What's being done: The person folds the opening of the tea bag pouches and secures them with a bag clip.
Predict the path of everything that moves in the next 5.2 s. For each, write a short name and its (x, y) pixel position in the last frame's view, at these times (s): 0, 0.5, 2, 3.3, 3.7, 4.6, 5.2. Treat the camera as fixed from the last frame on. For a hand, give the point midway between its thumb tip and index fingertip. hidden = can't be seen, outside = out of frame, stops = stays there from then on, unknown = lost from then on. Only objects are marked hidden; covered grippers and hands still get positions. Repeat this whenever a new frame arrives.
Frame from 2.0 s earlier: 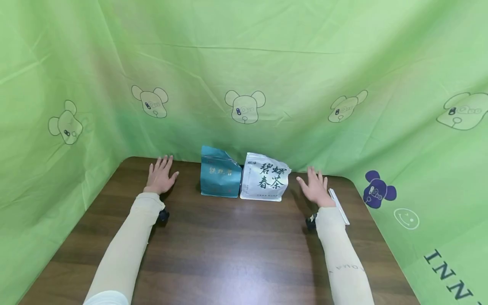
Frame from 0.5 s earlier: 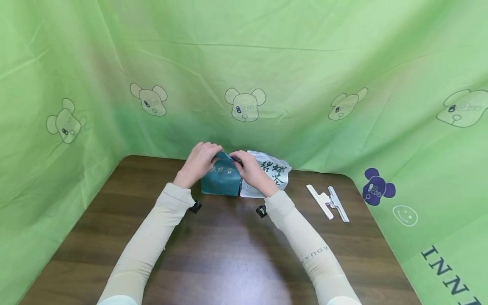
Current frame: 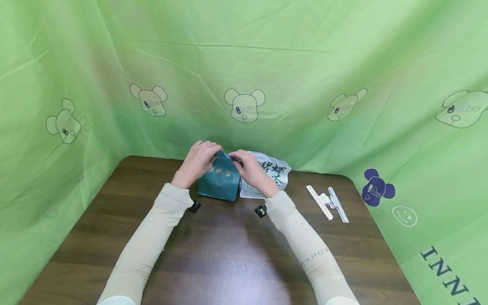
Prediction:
teal tea pouch: (220, 177) (219, 192) stops
left hand: (234, 155) (233, 168) (243, 173) (244, 174) (244, 174) (246, 173) (242, 172)
right hand: (242, 160) (242, 172) (247, 175) (247, 178) stops

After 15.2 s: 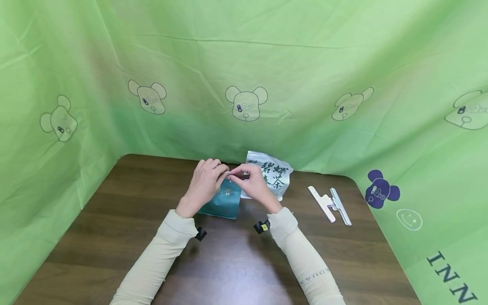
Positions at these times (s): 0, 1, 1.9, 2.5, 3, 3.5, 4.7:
right hand: (242, 176) (243, 179) (245, 178) (248, 181) (250, 182) (248, 183) (241, 179)

